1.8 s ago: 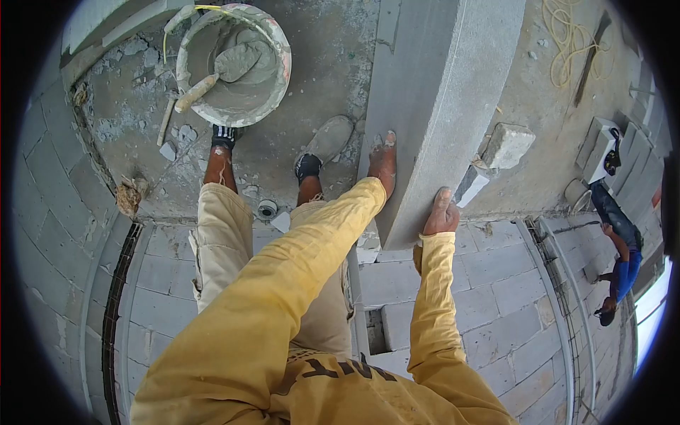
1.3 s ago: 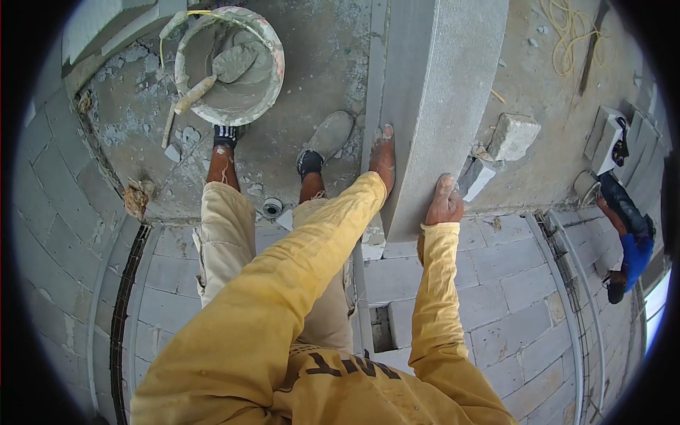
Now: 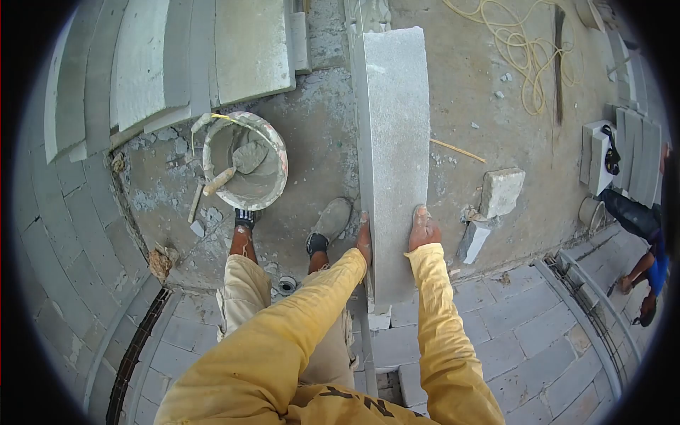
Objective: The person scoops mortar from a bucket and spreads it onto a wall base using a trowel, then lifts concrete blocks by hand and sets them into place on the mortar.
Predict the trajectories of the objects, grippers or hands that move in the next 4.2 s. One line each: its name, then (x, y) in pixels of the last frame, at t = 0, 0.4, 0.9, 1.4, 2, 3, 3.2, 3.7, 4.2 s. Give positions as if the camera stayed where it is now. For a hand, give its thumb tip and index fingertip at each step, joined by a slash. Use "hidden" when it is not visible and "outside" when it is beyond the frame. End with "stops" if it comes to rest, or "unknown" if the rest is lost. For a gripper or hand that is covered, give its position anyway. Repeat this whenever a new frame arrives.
long grey concrete block: (395, 154) (395, 154) (397, 153) (400, 154) (399, 158) (395, 143) (396, 125) stops
left hand: (363, 212)/(382, 213) (360, 202)/(376, 204) (357, 193)/(372, 196) (356, 195)/(370, 198) (358, 192)/(370, 197) (333, 140)/(338, 156) (343, 94)/(355, 115) (351, 96)/(375, 110) (352, 96)/(375, 110)
right hand: (419, 204)/(416, 217) (419, 205)/(417, 216) (417, 206)/(415, 219) (421, 205)/(415, 220) (419, 205)/(415, 224) (417, 197)/(414, 202) (428, 146)/(421, 166) (421, 117)/(418, 151) (420, 112)/(417, 138)

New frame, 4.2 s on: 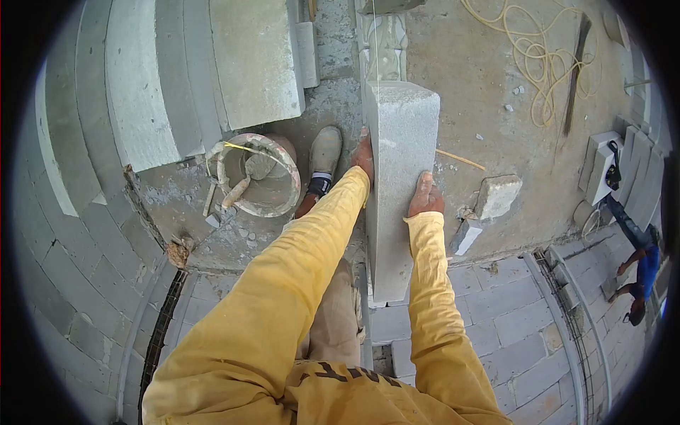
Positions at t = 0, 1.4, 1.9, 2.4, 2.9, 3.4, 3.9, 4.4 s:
long grey concrete block: (402, 175) (401, 175) (398, 195) (395, 227) (393, 207) stops
left hand: (362, 129)/(383, 137) (366, 140)/(378, 141) (368, 236)/(363, 237) (368, 263)/(369, 263) (357, 267)/(349, 258) (195, 290)/(194, 279) (146, 268)/(153, 265) (112, 241)/(121, 236)
right hand: (424, 173)/(419, 185) (424, 168)/(420, 178) (423, 167)/(428, 172) (424, 236)/(430, 228) (406, 250)/(413, 248) (404, 299)/(404, 299) (329, 323)/(334, 323) (284, 324)/(280, 326)

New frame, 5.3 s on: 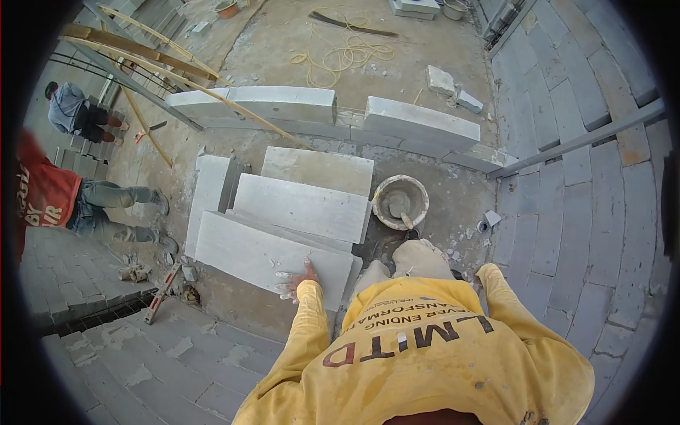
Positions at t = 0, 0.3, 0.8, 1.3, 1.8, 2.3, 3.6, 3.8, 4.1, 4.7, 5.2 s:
left hand: (308, 260)/(278, 275) (308, 261)/(278, 275) (305, 259)/(276, 275) (356, 150)/(338, 152) (367, 129)/(361, 123) stops
right hand: (470, 274)/(472, 277) (459, 290)/(461, 290) (480, 250)/(486, 252) (466, 138)/(473, 121) (451, 137)/(448, 117) (455, 140)/(447, 120) stops

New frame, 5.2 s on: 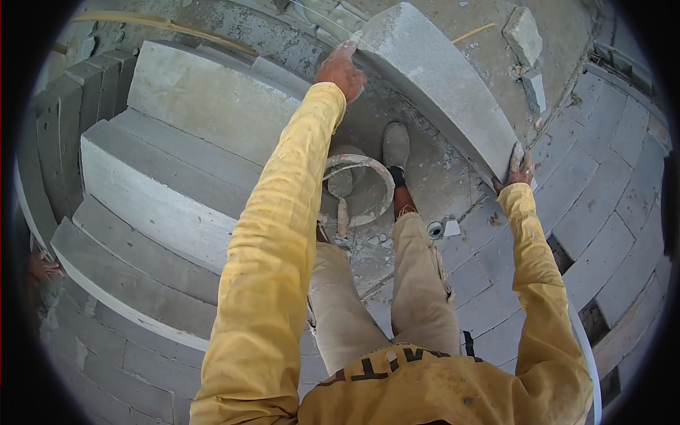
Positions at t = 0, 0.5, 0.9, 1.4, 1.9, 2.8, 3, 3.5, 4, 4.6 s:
long grey concrete block: (444, 92) (446, 92) (460, 101) (464, 105) (515, 148) (485, 136) (492, 142) (484, 140) (489, 141) (494, 144)
left hand: (357, 75)/(347, 44) (309, 136)/(290, 102) (212, 205)/(188, 180) (231, 195)/(198, 171) (491, 101)/(500, 53) (469, 81)/(444, 45) (481, 91)/(454, 56) (463, 84)/(446, 47) (471, 91)/(468, 53) (412, 140)/(398, 80)
right hand: (495, 183)/(514, 148) (492, 180)/(511, 147) (470, 152)/(485, 108) (471, 153)/(484, 110) (380, 234)/(389, 207) (419, 222)/(416, 222) (410, 224)/(409, 223) (404, 231)/(406, 228) (403, 230)/(406, 227) (350, 224)/(361, 213)

